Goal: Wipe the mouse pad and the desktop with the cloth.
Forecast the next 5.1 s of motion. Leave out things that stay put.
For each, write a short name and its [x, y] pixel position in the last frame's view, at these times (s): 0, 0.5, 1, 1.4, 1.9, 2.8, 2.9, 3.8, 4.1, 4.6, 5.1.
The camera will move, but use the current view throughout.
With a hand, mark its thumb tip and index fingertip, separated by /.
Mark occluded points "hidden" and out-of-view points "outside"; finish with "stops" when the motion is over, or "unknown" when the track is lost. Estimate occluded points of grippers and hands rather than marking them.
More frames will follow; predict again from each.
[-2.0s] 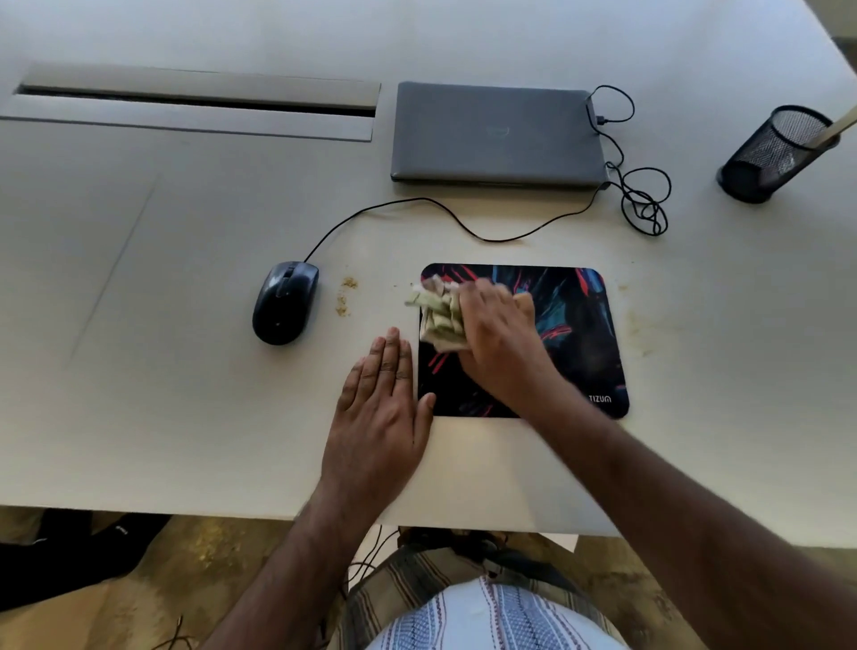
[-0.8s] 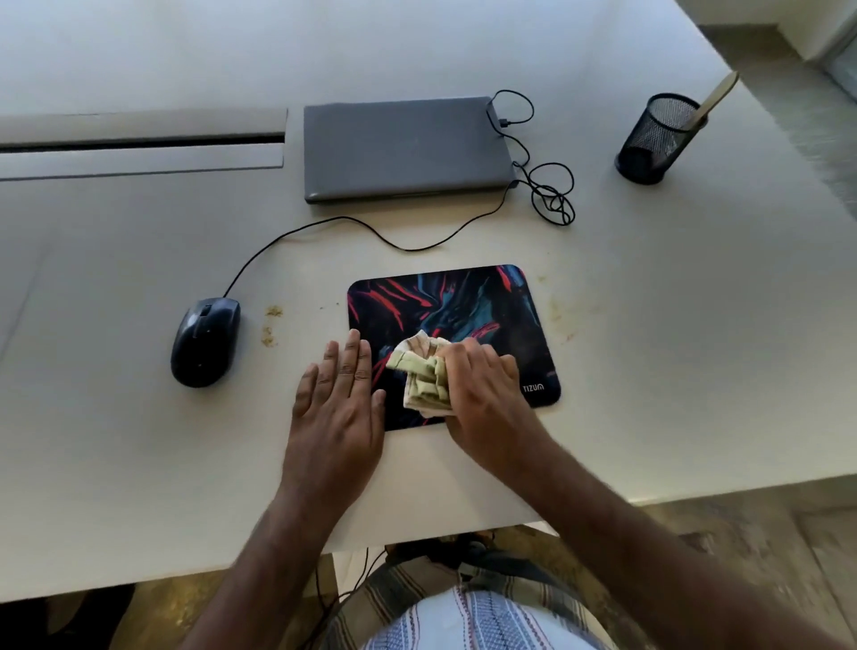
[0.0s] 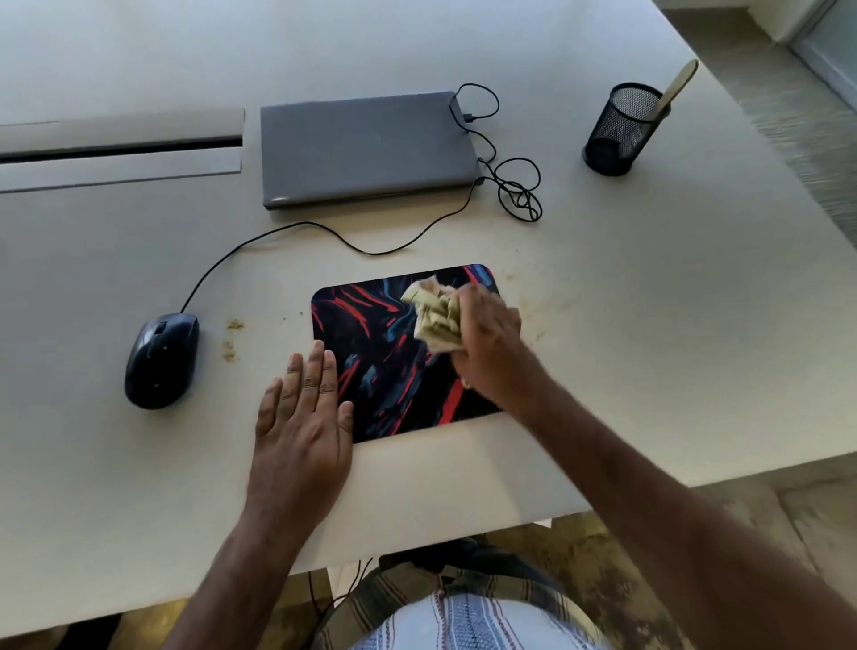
striped beige and green cloth: [437, 314] [435, 340] [415, 327] [405, 259] [298, 274] [232, 271] [235, 280] [263, 287] [221, 332] [240, 309] [188, 372]
left hand: [340, 409]/[321, 359] [340, 411]/[322, 359] [339, 409]/[320, 359] [338, 400]/[317, 348] [189, 380]/[151, 336] [125, 378]/[86, 346] [108, 395]/[73, 362] [98, 429]/[71, 394] [98, 429]/[72, 396] [99, 430]/[72, 395] [60, 468]/[27, 431]
right hand: [447, 332]/[457, 300] [444, 365]/[459, 338] [426, 347]/[439, 316] [408, 287]/[418, 254] [307, 288]/[305, 281] [265, 282]/[241, 261] [266, 286]/[242, 267] [293, 295]/[269, 273] [261, 336]/[230, 318] [275, 316]/[248, 296] [234, 369]/[195, 359]

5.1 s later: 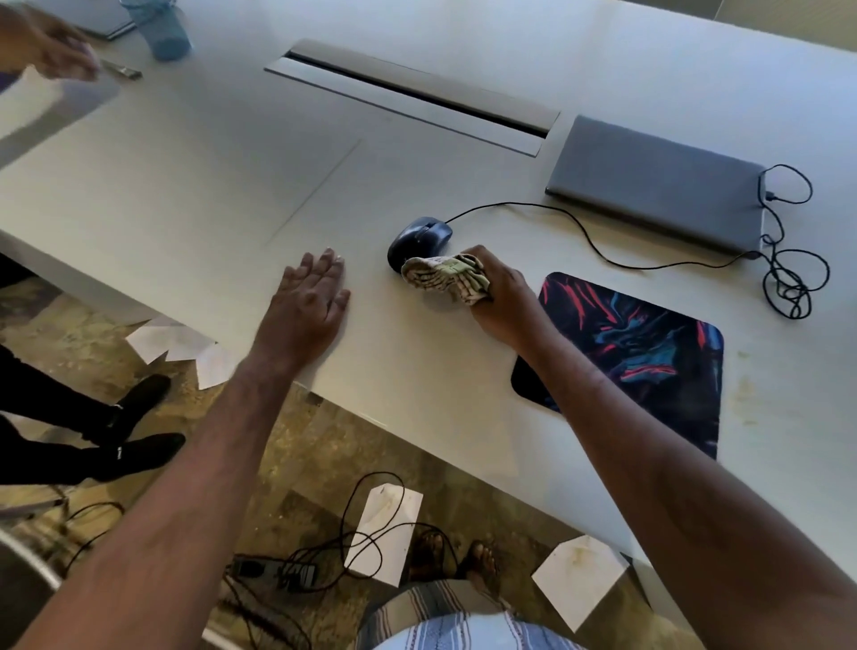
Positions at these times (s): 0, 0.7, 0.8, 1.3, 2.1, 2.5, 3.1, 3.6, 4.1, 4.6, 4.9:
striped beige and green cloth: [447, 276] [374, 390] [356, 422] [380, 371] [367, 409] [510, 330] [847, 347] [823, 346] [779, 351] [821, 349] [773, 356]
left hand: [340, 291]/[334, 258] [336, 302]/[330, 267] [336, 303]/[331, 269] [334, 304]/[331, 269] [336, 303]/[332, 267] [419, 298]/[422, 262] [557, 313]/[560, 280] [558, 314]/[557, 278] [547, 309]/[545, 276] stops
right hand: [474, 292]/[458, 270] [395, 406]/[376, 377] [377, 433]/[359, 406] [380, 379]/[376, 353] [377, 423]/[370, 394] [517, 351]/[521, 318] [850, 349]/outside [811, 355]/[836, 348] [780, 366]/[786, 350] [790, 370]/[812, 343] [768, 369]/[769, 360]

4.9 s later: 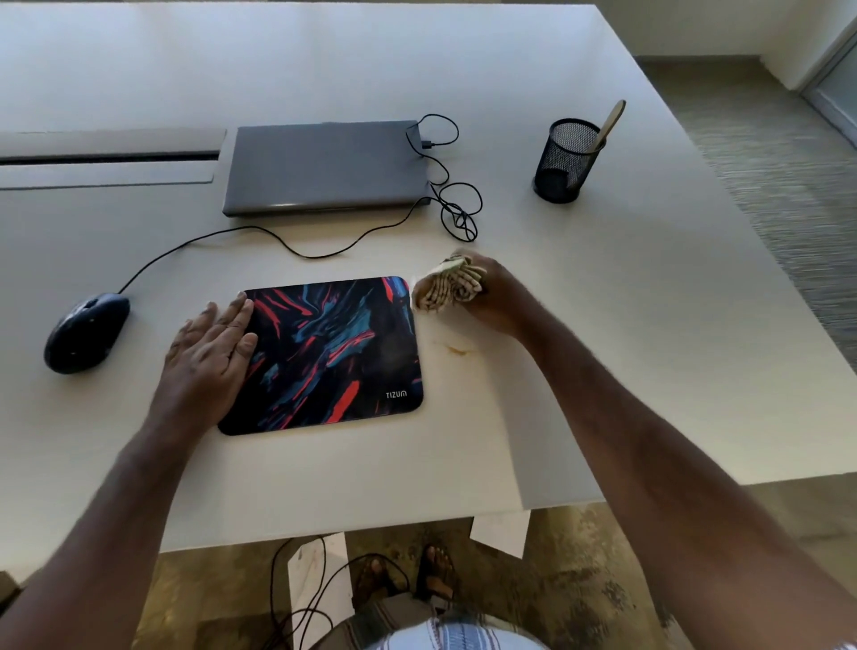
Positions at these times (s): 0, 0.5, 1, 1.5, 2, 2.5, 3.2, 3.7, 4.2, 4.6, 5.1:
striped beige and green cloth: [449, 284] [513, 343] [515, 306] [504, 371] [465, 366] [529, 446] [644, 426] [610, 287] [584, 347] [604, 449] [656, 479]
left hand: [248, 336]/[244, 303] [250, 335]/[244, 300] [349, 342]/[340, 304] [353, 342]/[342, 307] [354, 342]/[344, 308] [354, 343]/[344, 308] [427, 375]/[417, 330] [444, 393]/[433, 345] stops
right hand: [452, 296]/[447, 289] [501, 364]/[489, 350] [509, 329]/[515, 311] [504, 383]/[491, 371] [471, 371]/[463, 371] [526, 442]/[514, 443] [626, 437]/[606, 410] [587, 303]/[599, 274] [578, 365]/[563, 354] [597, 455]/[579, 451] [635, 491]/[620, 469]

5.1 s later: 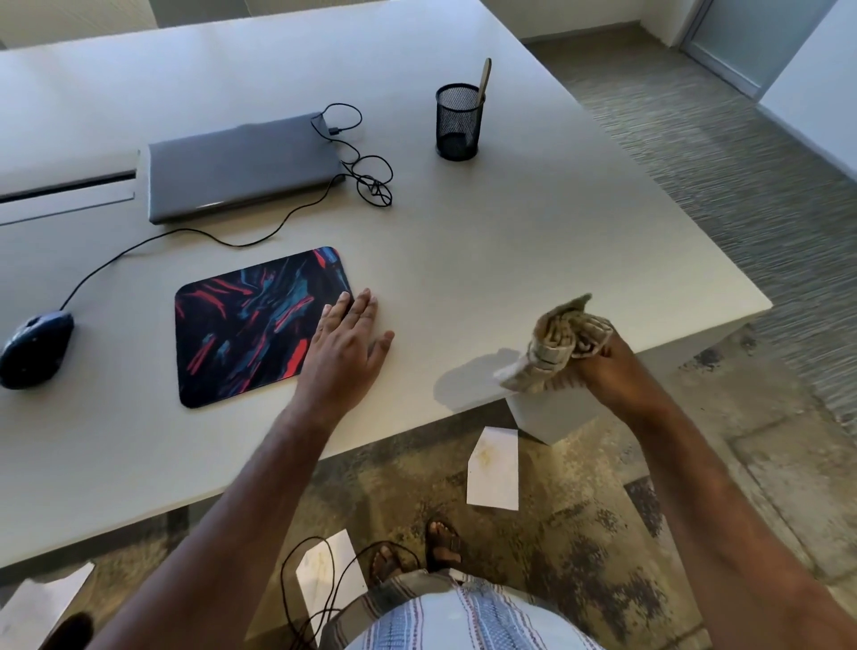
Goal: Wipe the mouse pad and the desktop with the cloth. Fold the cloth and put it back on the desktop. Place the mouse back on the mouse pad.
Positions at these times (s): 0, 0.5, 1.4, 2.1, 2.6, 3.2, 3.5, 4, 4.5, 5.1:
striped beige and green cloth: [558, 346] [525, 311] [481, 256] [517, 231] [534, 262] [531, 261] [534, 265] [561, 253] stops
left hand: [384, 331]/[366, 293] [444, 351]/[438, 312] [471, 276]/[470, 249] [482, 209]/[494, 216] [496, 249]/[493, 245] [525, 258]/[505, 219] [521, 252]/[504, 212] [425, 231]/[404, 196] [285, 269]/[260, 240] [195, 329]/[159, 326]
right hand: [547, 362]/[529, 344] [521, 316]/[508, 293] [474, 250]/[472, 248] [545, 211]/[536, 200] [588, 229]/[588, 216] [541, 231]/[559, 198] [540, 218]/[553, 193] [449, 217]/[451, 202] [348, 261]/[359, 242] [328, 295]/[355, 277]

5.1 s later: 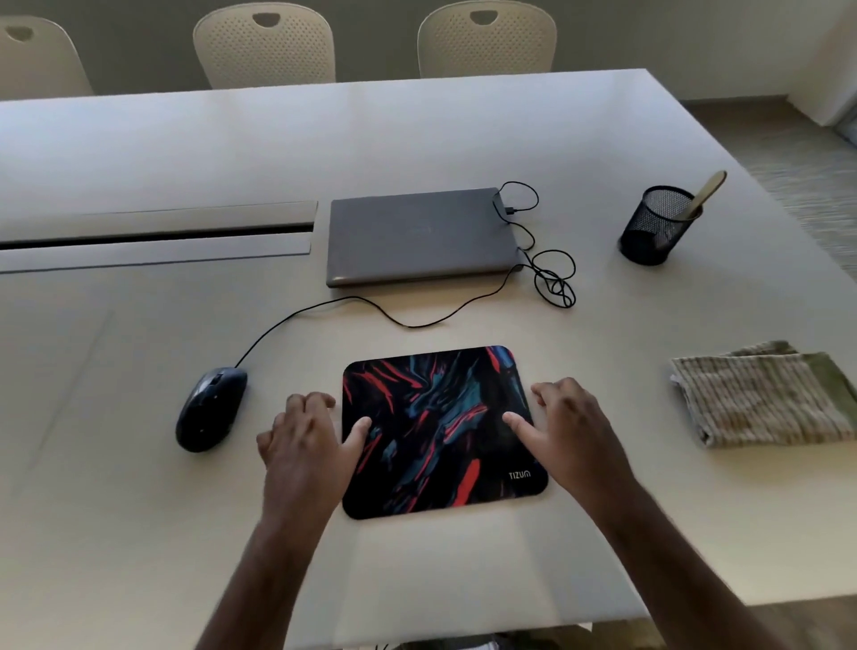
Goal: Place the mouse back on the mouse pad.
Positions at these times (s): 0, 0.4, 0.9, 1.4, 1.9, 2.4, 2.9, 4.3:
black mouse pad with red and blue pattern: [441, 429] [440, 431] [444, 428] [481, 408] stops
black wired mouse: [212, 409] [212, 409] [212, 409] [212, 409] [212, 409] [218, 403] [222, 401] [485, 386]
left hand: [365, 422]/[329, 408] [367, 419]/[339, 410] [356, 403]/[345, 392] [397, 384]/[386, 374] [350, 392]/[335, 368] [257, 401]/[217, 379] [247, 406]/[214, 381] [523, 391]/[462, 354]
right hand: [508, 413]/[535, 392] [504, 413]/[526, 397] [526, 395]/[532, 390] [559, 375]/[565, 370] [568, 370]/[584, 332] [573, 377]/[586, 329] stops

